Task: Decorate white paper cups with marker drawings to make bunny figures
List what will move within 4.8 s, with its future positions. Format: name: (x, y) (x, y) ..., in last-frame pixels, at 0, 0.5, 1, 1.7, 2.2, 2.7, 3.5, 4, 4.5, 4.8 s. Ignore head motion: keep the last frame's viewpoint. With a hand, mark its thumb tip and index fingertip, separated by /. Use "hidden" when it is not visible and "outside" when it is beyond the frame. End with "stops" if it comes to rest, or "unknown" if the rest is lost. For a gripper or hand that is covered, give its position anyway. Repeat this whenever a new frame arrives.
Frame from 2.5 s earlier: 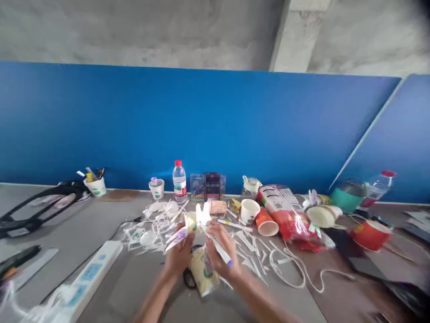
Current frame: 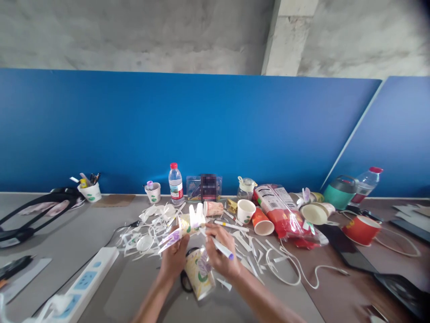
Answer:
white marker with purple end: (221, 247) (224, 244) (225, 244) (218, 251) (218, 251) (217, 248) (221, 244) (222, 240) (225, 231) (228, 229)
yellow patterned paper cup bunny: (200, 274) (207, 270) (211, 269) stops
right hand: (209, 236)/(204, 237) (212, 233)/(208, 235) (212, 233)/(208, 236) (205, 240)/(201, 241) (205, 239)/(201, 241) (206, 236)/(202, 237) (209, 232)/(205, 234) (210, 230)/(206, 233) (215, 223)/(211, 226) (218, 221)/(213, 225)

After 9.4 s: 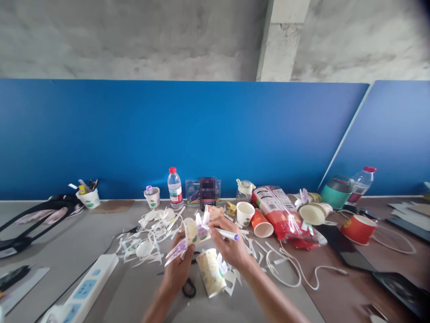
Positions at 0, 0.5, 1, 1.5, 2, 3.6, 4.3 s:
right hand: (212, 228)/(208, 236) (212, 227)/(210, 236) (209, 228)/(208, 236) (212, 227)/(210, 233) (216, 222)/(213, 228) (210, 227)/(206, 226) (210, 226)/(206, 226)

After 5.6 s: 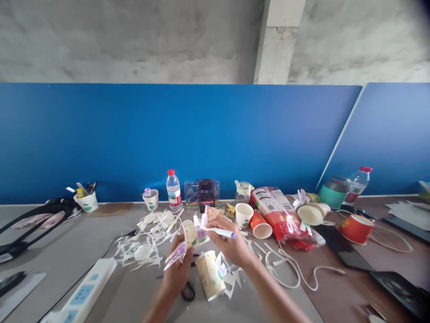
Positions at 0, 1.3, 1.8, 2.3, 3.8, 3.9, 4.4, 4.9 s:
cream paper cup with purple bunny ears: (193, 233) (191, 232) (192, 232) (192, 232) hidden (186, 232) (184, 239) (187, 239)
white marker with purple end: (221, 231) (221, 234) (221, 233) (218, 234) (233, 222) (237, 220) (229, 232) (227, 241)
right hand: (209, 230)/(205, 231) (209, 230)/(205, 234) (208, 230)/(206, 235) (207, 233)/(203, 234) (219, 218)/(214, 214) (226, 213)/(218, 208) (217, 226)/(214, 220) (217, 237)/(214, 230)

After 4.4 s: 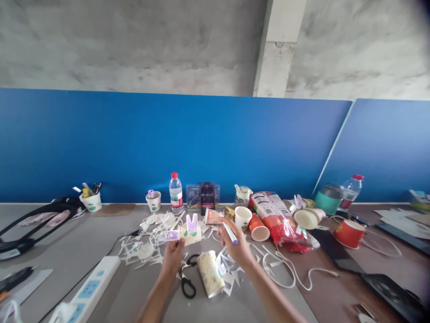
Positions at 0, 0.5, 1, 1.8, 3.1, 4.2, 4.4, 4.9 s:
cream paper cup with purple bunny ears: (190, 234) (191, 235) (192, 226) (192, 226) (192, 226) (192, 226) (192, 226) (185, 223)
white marker with purple end: (229, 232) (227, 242) (231, 236) (222, 246) (228, 238) (221, 246) stops
purple marker cap: hidden hidden (178, 233) (199, 238) (226, 224) (222, 225) stops
left hand: (187, 234)/(179, 251) (176, 235)/(172, 237) (176, 232)/(174, 232) (195, 242)/(194, 245) (173, 231)/(170, 234) (171, 231)/(170, 235) (169, 230)/(169, 234) (175, 232)/(174, 238)
right hand: (218, 226)/(214, 222) (218, 238)/(214, 231) (227, 230)/(219, 232) (218, 241)/(216, 247) (229, 242)/(221, 233) (215, 245)/(213, 233) (225, 229)/(223, 219) (215, 221)/(210, 207)

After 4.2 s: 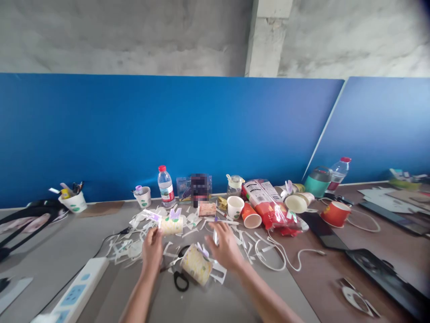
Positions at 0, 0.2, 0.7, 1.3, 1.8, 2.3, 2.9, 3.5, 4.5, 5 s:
cream paper cup with purple bunny ears: (171, 225) (171, 225) (166, 225) (175, 238) (174, 238) (174, 237) (179, 233) (181, 232) (187, 228) (195, 237)
pink patterned paper cup: (207, 209) (207, 209) (202, 207) (224, 226) (225, 226) (227, 223) (228, 223) (228, 222) (225, 225) (225, 222)
left hand: (162, 227)/(162, 230) (159, 227)/(160, 230) (165, 227)/(166, 233) (174, 232)/(174, 233) (172, 231)/(171, 231) (167, 231)/(166, 229) (167, 232)/(170, 231) (164, 240)/(171, 247) (173, 237)/(177, 233) (178, 237)/(185, 240)
right hand: (208, 237)/(205, 226) (218, 220)/(215, 210) (208, 213)/(202, 199) (231, 233)/(224, 214) (236, 243)/(229, 244) (211, 241)/(203, 234) (215, 236)/(209, 237) (216, 241)/(209, 242) (216, 239)/(208, 234) (218, 237)/(209, 236)

